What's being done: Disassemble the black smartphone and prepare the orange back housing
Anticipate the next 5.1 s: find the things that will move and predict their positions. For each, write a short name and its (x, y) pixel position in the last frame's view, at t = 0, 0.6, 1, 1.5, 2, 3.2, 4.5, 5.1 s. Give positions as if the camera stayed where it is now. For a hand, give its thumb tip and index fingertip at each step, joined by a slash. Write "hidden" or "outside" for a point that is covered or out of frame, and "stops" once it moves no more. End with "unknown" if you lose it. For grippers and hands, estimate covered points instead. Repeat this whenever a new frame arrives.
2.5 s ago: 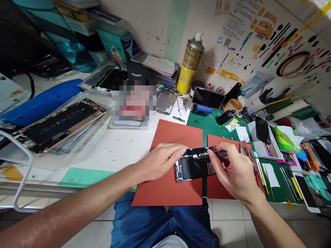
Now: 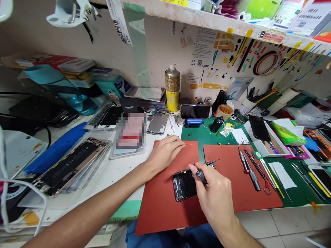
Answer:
gray precision screwdriver: (201, 176) (199, 177) (199, 177) (199, 177) (218, 173) (232, 167) stops
left hand: (182, 145)/(185, 146) (186, 142)/(189, 144) (182, 144)/(189, 144) (181, 143)/(185, 144) (178, 171)/(189, 168) (176, 171)/(186, 166) stops
right hand: (194, 168)/(192, 167) (194, 170)/(191, 168) (195, 170)/(191, 167) (195, 170)/(192, 168) (211, 166)/(208, 164) (200, 180)/(204, 183) (201, 185)/(203, 184) (203, 183)/(200, 176)

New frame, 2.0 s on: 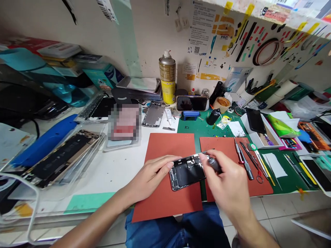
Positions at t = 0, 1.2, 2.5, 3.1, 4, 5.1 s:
gray precision screwdriver: (213, 163) (228, 158) stops
left hand: (173, 163)/(185, 160) (171, 162)/(182, 158) (170, 161)/(182, 159) (170, 161)/(182, 159) (170, 161)/(181, 159) (174, 170)/(184, 164)
right hand: (205, 157)/(203, 155) (195, 171)/(199, 174) (197, 176)/(198, 175) (198, 173)/(195, 167) (198, 177)/(191, 167) (177, 133)/(179, 134)

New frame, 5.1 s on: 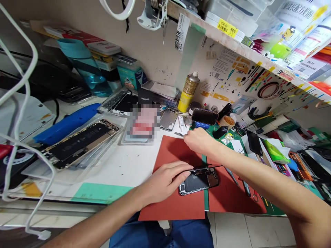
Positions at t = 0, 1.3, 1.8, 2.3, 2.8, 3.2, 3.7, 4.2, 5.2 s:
left hand: (188, 173)/(195, 169) (186, 170)/(194, 168) (186, 167)/(191, 165) (182, 189)/(195, 181) (187, 191)/(195, 167) (188, 188)/(196, 167) (185, 187)/(196, 167) (183, 187)/(201, 173) (185, 186)/(201, 171)
right hand: (190, 140)/(190, 141) (231, 186)/(228, 182) (219, 196)/(213, 199) (223, 188)/(211, 192) (212, 190)/(219, 184) (214, 186)/(218, 185) (213, 187)/(217, 181) (212, 185)/(213, 165) (210, 185)/(208, 164)

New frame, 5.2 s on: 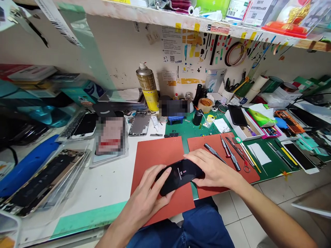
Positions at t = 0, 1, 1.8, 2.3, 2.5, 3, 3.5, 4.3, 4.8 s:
right hand: (194, 176)/(182, 158) (193, 176)/(183, 157) (195, 175)/(186, 154) (195, 176)/(187, 153) (195, 175)/(186, 154) (195, 175)/(186, 155) (194, 174)/(185, 155) (193, 177)/(183, 156) (194, 177)/(182, 156)

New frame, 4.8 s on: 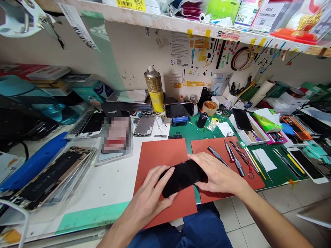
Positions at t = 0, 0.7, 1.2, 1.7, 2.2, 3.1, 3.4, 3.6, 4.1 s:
left hand: (170, 187)/(175, 169) (171, 188)/(175, 169) (170, 194)/(175, 170) (169, 189)/(173, 167) (170, 188)/(173, 168) (169, 185)/(170, 164) (171, 187)/(172, 164) (172, 189)/(173, 165) (174, 196)/(175, 166)
right hand: (198, 180)/(186, 158) (199, 180)/(186, 158) (198, 179)/(188, 161) (197, 180)/(189, 158) (217, 169)/(224, 188) (216, 170)/(217, 183) (206, 175)/(210, 180) (196, 184)/(207, 180) (196, 182)/(206, 182)

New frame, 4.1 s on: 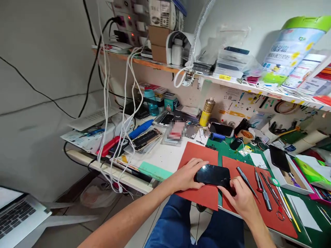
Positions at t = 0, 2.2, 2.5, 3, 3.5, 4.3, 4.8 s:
left hand: (203, 186)/(211, 163) (198, 184)/(208, 162) (200, 179)/(207, 161) (202, 180)/(208, 161) (200, 179)/(208, 162) stops
right hand: (222, 185)/(230, 190) (232, 191)/(235, 192) (224, 185)/(232, 187) (225, 184)/(230, 187) (225, 184)/(230, 188) (224, 181)/(220, 169) (225, 182)/(221, 168)

